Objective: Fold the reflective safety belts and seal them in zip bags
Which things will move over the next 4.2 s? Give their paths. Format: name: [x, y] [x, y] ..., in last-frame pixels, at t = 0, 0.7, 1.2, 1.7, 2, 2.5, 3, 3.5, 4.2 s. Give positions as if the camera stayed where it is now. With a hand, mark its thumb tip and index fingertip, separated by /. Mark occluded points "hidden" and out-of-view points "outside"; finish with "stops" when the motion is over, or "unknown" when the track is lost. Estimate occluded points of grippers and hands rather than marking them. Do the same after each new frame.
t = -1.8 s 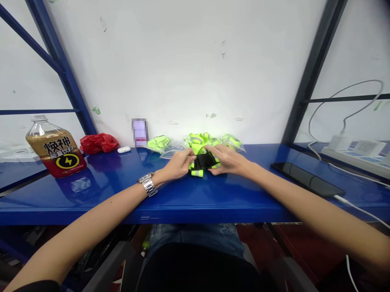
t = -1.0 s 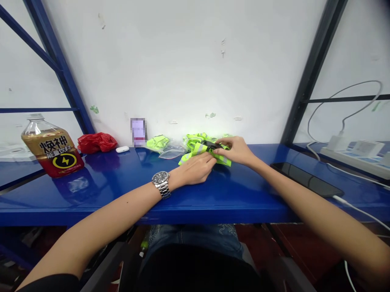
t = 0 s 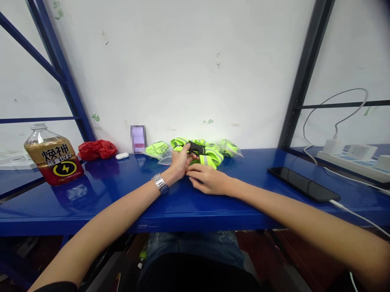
neon yellow reflective safety belt: [201, 155] [198, 155] [197, 156] [198, 159] [195, 159] [194, 160] [196, 161] [195, 159] [204, 164]
right hand: [192, 180]/[186, 180] [208, 151]/[208, 147] [210, 158]/[213, 159] [214, 164]/[214, 167] [206, 172]/[211, 174] [203, 189]/[213, 181] [201, 194]/[214, 182] [202, 183]/[207, 177] [196, 168]/[195, 165]

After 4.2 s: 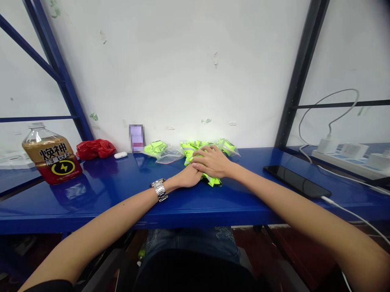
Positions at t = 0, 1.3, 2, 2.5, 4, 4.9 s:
neon yellow reflective safety belt: [201, 163] [197, 155] [196, 156] [196, 159] [196, 156] [198, 165]
left hand: [203, 168]/[210, 164] [198, 177]/[200, 164] [192, 169]/[192, 168] [195, 168]/[189, 164] [193, 170]/[196, 161] [192, 170]/[193, 166]
right hand: [193, 166]/[192, 163] [203, 174]/[204, 168] [201, 163]/[201, 161] [201, 161]/[201, 161] [202, 160]/[205, 165] [208, 163]/[206, 166]

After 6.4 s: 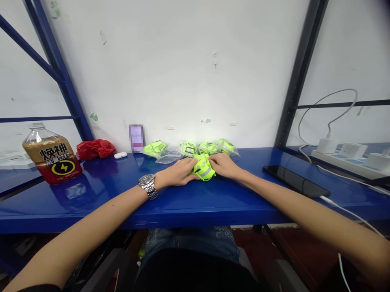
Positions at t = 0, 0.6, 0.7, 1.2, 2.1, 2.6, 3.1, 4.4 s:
left hand: [201, 178]/[199, 168] [194, 163]/[189, 165] [194, 162]/[188, 165] [197, 163]/[187, 162] [202, 165]/[202, 158] [195, 180]/[203, 158] [195, 181]/[203, 156] [197, 177]/[204, 150]
right hand: [210, 160]/[216, 167] [200, 163]/[217, 168] [199, 162]/[217, 168] [199, 157]/[207, 155] [203, 178]/[192, 159] [202, 177]/[198, 167] [204, 177]/[200, 167] [202, 175]/[197, 159]

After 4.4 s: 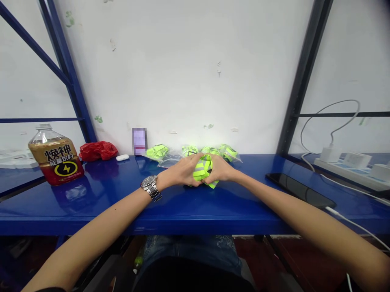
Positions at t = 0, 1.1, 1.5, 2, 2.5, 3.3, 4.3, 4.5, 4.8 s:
neon yellow reflective safety belt: [204, 170] [208, 171] [211, 175] [209, 174] [214, 159] [208, 161] [207, 167] [206, 168] [204, 170]
clear plastic zip bag: [171, 160] [171, 160] [171, 160] [171, 160] [176, 158] [186, 159] [183, 170] [185, 169] [180, 167]
left hand: [199, 183]/[206, 156] [195, 171]/[207, 163] [198, 175]/[211, 172] [197, 170]/[208, 162] [176, 158]/[175, 151] [186, 158]/[186, 160] [192, 184]/[192, 159] [194, 186]/[195, 160] [201, 187]/[196, 168]
right hand: [204, 180]/[200, 164] [212, 154]/[199, 161] [209, 176]/[199, 168] [203, 171]/[197, 162] [210, 158]/[212, 148] [205, 159]/[202, 153] [204, 170]/[204, 153] [204, 172]/[202, 154] [203, 176]/[199, 159]

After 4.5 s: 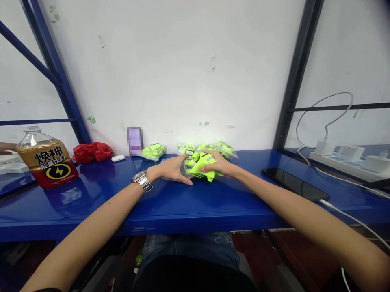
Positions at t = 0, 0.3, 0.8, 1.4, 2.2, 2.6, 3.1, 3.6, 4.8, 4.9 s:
clear plastic zip bag: [181, 168] [175, 166] [182, 157] [181, 150] [182, 156] [174, 161] [176, 159] [176, 160] [175, 163] [175, 163]
left hand: [191, 184]/[191, 158] [197, 185]/[193, 166] [195, 165]/[189, 160] [194, 165]/[191, 169] [193, 170]/[195, 153] [194, 174]/[197, 159] [191, 169]/[196, 160] [190, 168]/[195, 157] [195, 174]/[196, 159] [194, 175]/[195, 158]
right hand: [200, 170]/[198, 152] [199, 174]/[195, 157] [199, 172]/[198, 152] [197, 171]/[197, 150] [196, 163]/[195, 156] [195, 169]/[196, 155] [192, 166]/[193, 153] [194, 164]/[199, 152] [194, 176]/[192, 160] [195, 184]/[189, 156]

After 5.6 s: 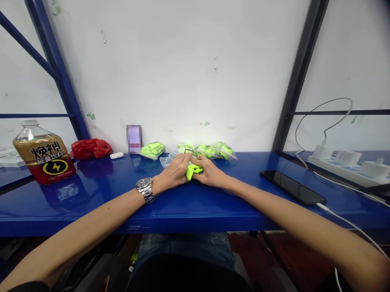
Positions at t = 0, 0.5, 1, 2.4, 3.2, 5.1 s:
neon yellow reflective safety belt: [193, 170] [193, 169] [196, 166] [198, 170] [196, 172] [177, 164]
clear plastic zip bag: [173, 161] [173, 161] [184, 162] [181, 163] [185, 166] [184, 168]
left hand: [190, 172]/[197, 157] [191, 172]/[199, 156] [195, 173]/[194, 150] [198, 175]/[200, 157] [197, 173]/[199, 159] [207, 177]/[210, 158]
right hand: [193, 174]/[189, 169] [191, 172]/[187, 163] [193, 164]/[194, 161] [200, 159]/[194, 162] [196, 170]/[196, 171] [196, 162]/[205, 163]

